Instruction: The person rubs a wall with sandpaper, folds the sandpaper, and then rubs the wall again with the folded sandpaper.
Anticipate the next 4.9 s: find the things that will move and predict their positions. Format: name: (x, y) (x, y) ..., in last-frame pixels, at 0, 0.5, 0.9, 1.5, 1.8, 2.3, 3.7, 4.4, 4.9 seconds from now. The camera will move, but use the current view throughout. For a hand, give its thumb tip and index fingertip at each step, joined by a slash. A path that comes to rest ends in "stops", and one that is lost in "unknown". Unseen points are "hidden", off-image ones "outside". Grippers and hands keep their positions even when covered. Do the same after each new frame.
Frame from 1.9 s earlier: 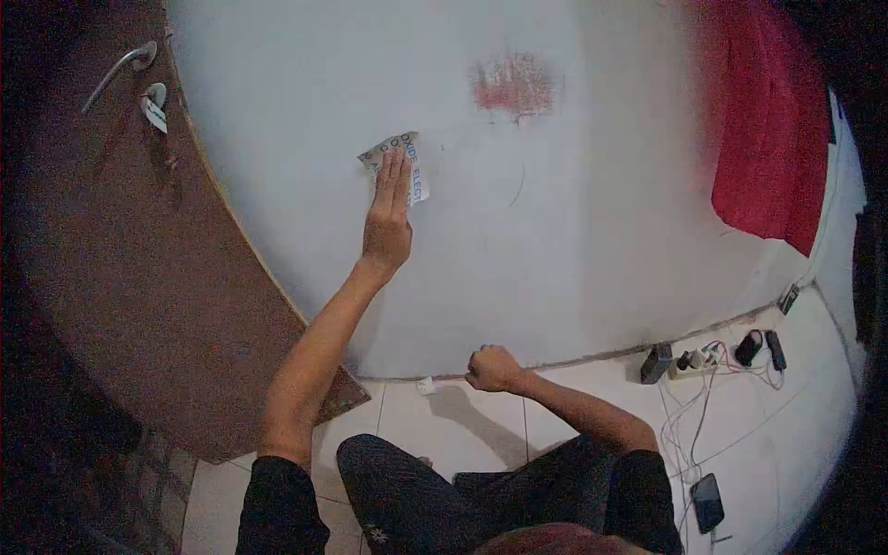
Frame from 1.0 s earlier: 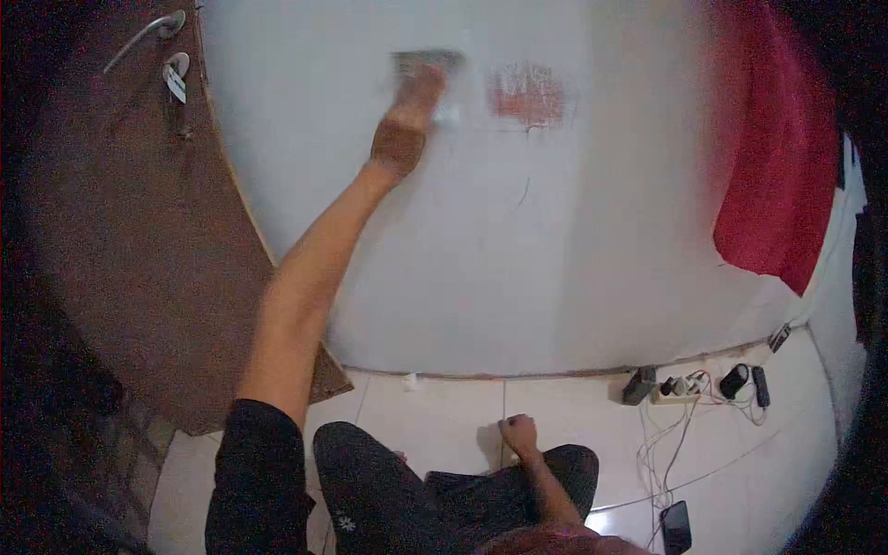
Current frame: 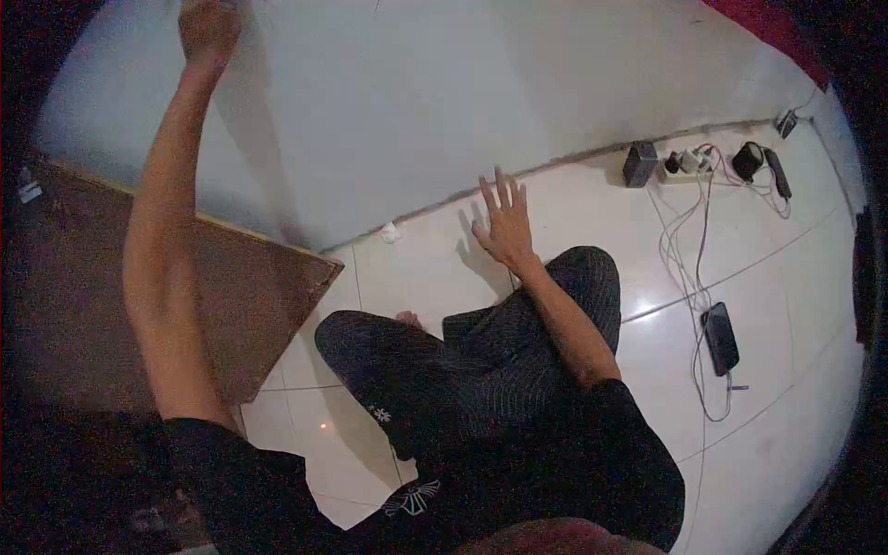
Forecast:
maroon sandpaper sheet with printed backing: outside outside outside outside outside outside (195, 21) outside (313, 7)
left hand: outside outside (279, 15)/outside outside outside outside (238, 36)/outside (267, 22)/outside (268, 12)/outside
right hand: (476, 218)/(485, 174) (473, 220)/(482, 176) (479, 230)/(488, 186) (478, 232)/(485, 186) (478, 232)/(485, 188) (479, 236)/(482, 191) (477, 241)/(477, 198) stops

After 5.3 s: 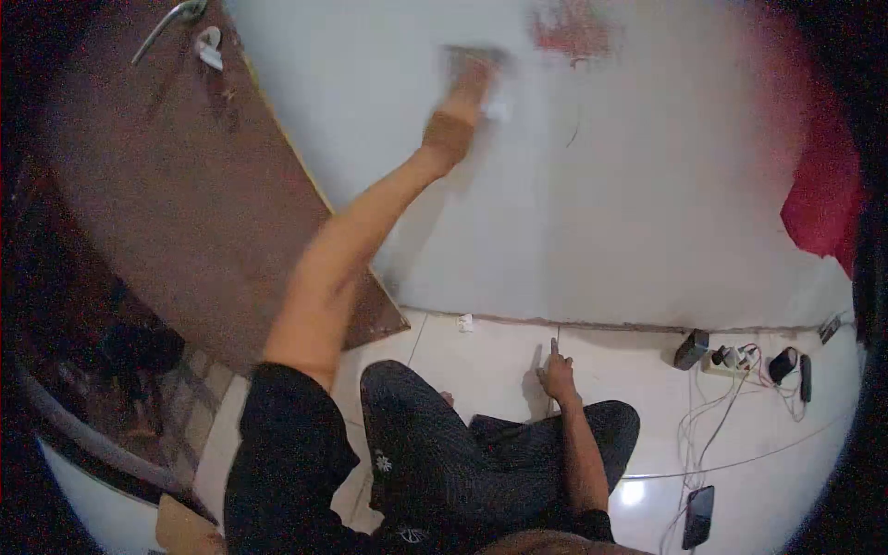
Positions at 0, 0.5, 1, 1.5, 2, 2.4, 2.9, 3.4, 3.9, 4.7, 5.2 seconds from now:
maroon sandpaper sheet with printed backing: (479, 80) (524, 150) (521, 143) (518, 138) (532, 138) (515, 113) (507, 96) (519, 97) (490, 78) (511, 362) (517, 383)
left hand: (466, 95)/(479, 63) (496, 130)/(521, 110) (490, 116)/(512, 88) (498, 134)/(530, 122) (511, 128)/(534, 102) (499, 132)/(524, 112) (497, 108)/(526, 86) (512, 114)/(538, 97) (494, 104)/(524, 84) (504, 358)/(508, 344) (504, 379)/(503, 362)
right hand: (538, 370)/(558, 336) (535, 367)/(553, 334) (536, 369)/(555, 335) (536, 374)/(554, 338) (536, 371)/(554, 336) (534, 373)/(549, 338) (533, 374)/(549, 339) (536, 375)/(551, 340) (534, 374)/(549, 345) (556, 362)/(553, 351) (533, 383)/(538, 377)

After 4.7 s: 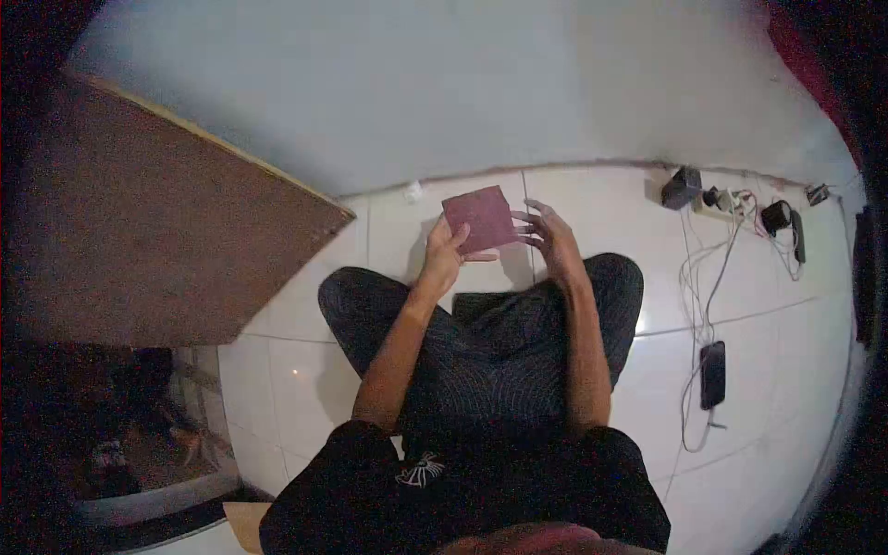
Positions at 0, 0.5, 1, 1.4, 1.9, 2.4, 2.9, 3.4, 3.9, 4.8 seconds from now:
maroon sandpaper sheet with printed backing: (479, 219) (492, 241) (490, 245) (496, 249) (494, 257) stops
left hand: (470, 217)/(470, 198) (476, 241)/(470, 220) (476, 247)/(470, 231) (467, 240)/(452, 226) (489, 256)/(484, 247) (489, 255)/(485, 252) (482, 252)/(479, 248) (485, 254)/(483, 249) (484, 254)/(484, 248) (480, 258)/(477, 246)
right hand: (533, 210)/(526, 196) (511, 239)/(515, 230) (506, 243)/(515, 219) (509, 239)/(517, 218) (499, 253)/(500, 245) (496, 257)/(499, 250) (495, 257)/(500, 245) stops

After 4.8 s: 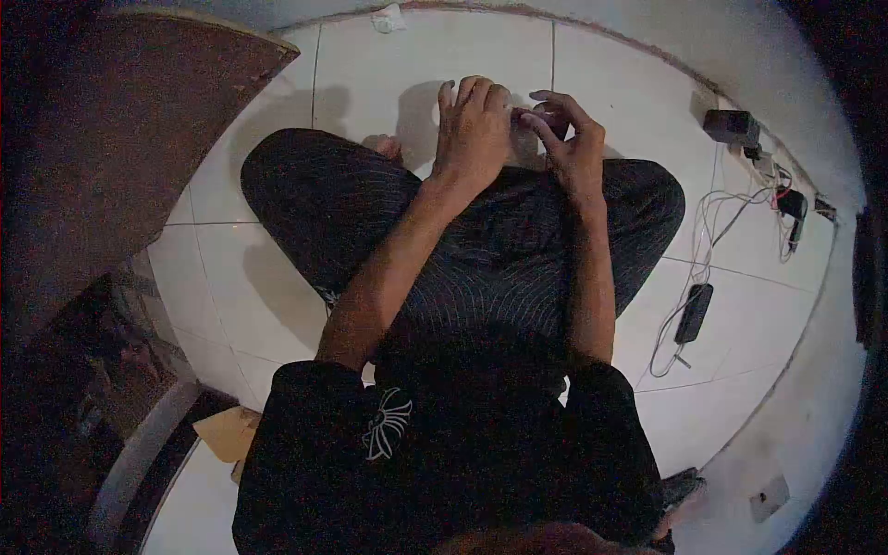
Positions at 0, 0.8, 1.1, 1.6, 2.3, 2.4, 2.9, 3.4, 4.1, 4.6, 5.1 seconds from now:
maroon sandpaper sheet with printed backing: (524, 118) (519, 114) (524, 119) (529, 115) (534, 113) (534, 114) (536, 113) (538, 106) (534, 122) (539, 118) (532, 114)
left hand: (504, 109)/(502, 92) (504, 113)/(506, 102) (506, 112)/(505, 96) (518, 113)/(508, 100) (522, 110)/(508, 97) (522, 109)/(509, 94) (526, 107)/(519, 93) (531, 107)/(521, 87) (537, 105)/(530, 95) stops
right hand: (527, 113)/(534, 92) (529, 115)/(535, 85) (531, 115)/(536, 85) (537, 116)/(541, 97) (531, 104)/(533, 91) (530, 105)/(532, 91) (533, 104)/(534, 93) (539, 101)/(538, 97) (560, 99)/(561, 94) (559, 103)/(558, 89) (553, 104)/(556, 91)

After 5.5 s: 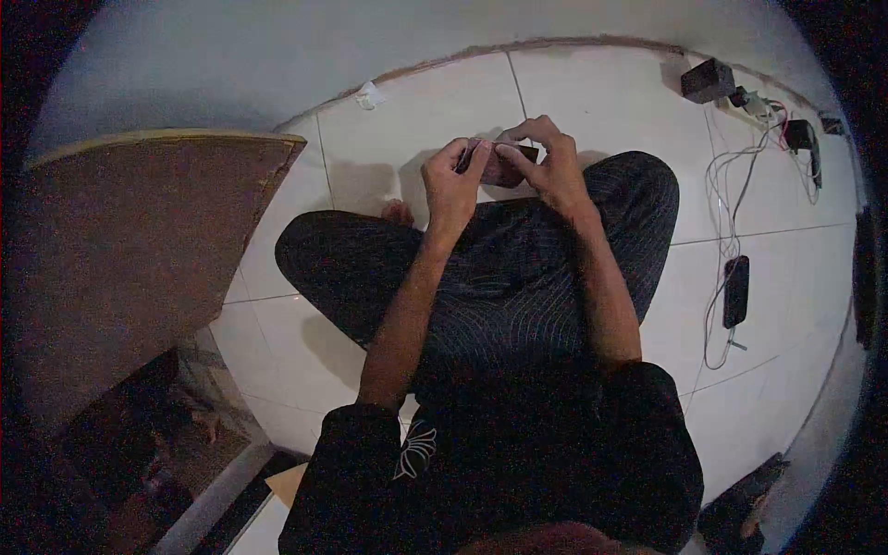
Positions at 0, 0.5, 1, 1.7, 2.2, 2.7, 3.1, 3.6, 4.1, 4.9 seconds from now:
maroon sandpaper sheet with printed backing: (498, 164) (498, 171) (494, 162) (497, 161) (497, 153) (496, 153) (498, 158) (499, 150) (495, 143) (489, 145)
left hand: (485, 143)/(482, 146) (485, 143)/(480, 154) (484, 142)/(479, 146) (492, 145)/(485, 143) (492, 144)/(486, 139) (492, 144)/(485, 138) (488, 142)/(484, 144) (485, 138)/(486, 139) (464, 133)/(466, 132) (485, 138)/(482, 134)
right hand: (504, 145)/(507, 131) (503, 149)/(510, 138) (502, 145)/(503, 130) (506, 145)/(508, 133) (509, 138)/(510, 128) (504, 144)/(505, 125) (506, 143)/(506, 126) (509, 137)/(512, 125) (525, 125)/(527, 110) (511, 135)/(514, 127)

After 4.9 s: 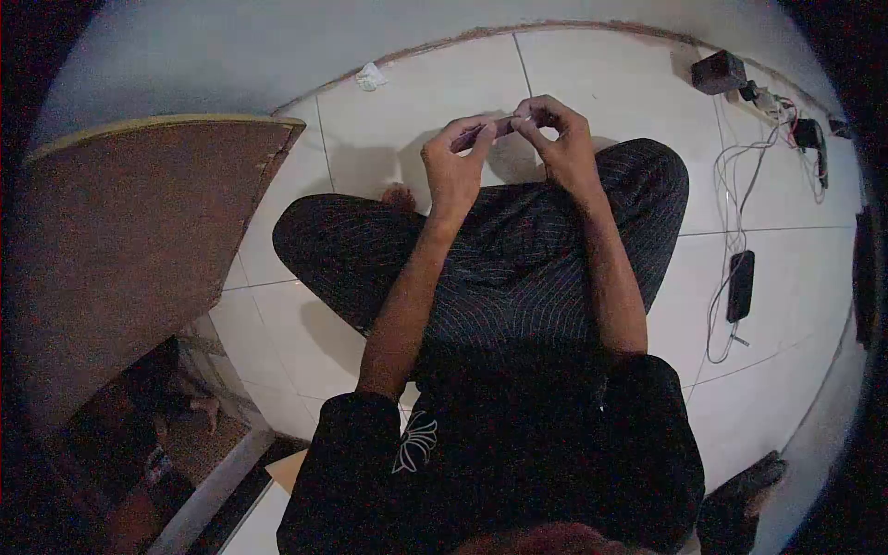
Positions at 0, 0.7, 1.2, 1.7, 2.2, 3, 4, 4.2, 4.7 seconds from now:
left hand: (490, 122)/(487, 117) (497, 134)/(490, 124) (493, 136)/(489, 129) (496, 134)/(491, 127) (497, 129)/(488, 129) (467, 115)/(471, 116) (472, 114)/(477, 117) (480, 117)/(481, 117) (495, 130)/(492, 122)
right hand: (517, 118)/(521, 111) (508, 128)/(511, 115) (506, 132)/(507, 117) (510, 128)/(512, 115) (512, 131)/(510, 118) (511, 127)/(520, 103) (512, 116)/(531, 91) (513, 114)/(531, 94) (506, 129)/(505, 102)

